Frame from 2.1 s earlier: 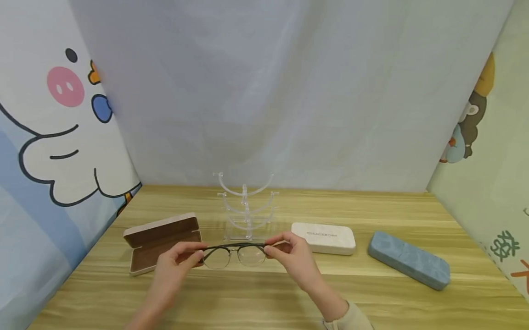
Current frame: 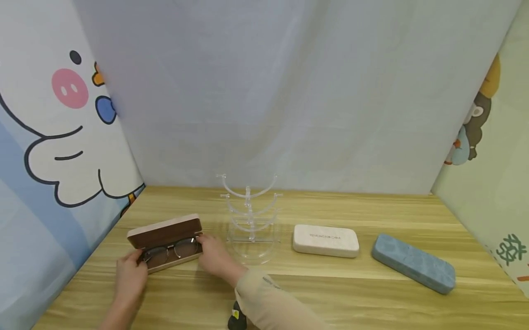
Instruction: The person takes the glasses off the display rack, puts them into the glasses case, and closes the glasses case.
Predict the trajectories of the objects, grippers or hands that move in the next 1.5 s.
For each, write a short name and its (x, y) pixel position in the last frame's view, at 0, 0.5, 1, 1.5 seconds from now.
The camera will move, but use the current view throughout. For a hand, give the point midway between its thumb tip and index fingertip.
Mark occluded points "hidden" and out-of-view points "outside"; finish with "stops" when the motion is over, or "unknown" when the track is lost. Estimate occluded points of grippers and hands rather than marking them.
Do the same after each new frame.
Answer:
left hand: (144, 250) (137, 238) (141, 235) (140, 242)
right hand: (203, 242) (206, 229) (198, 225) (198, 229)

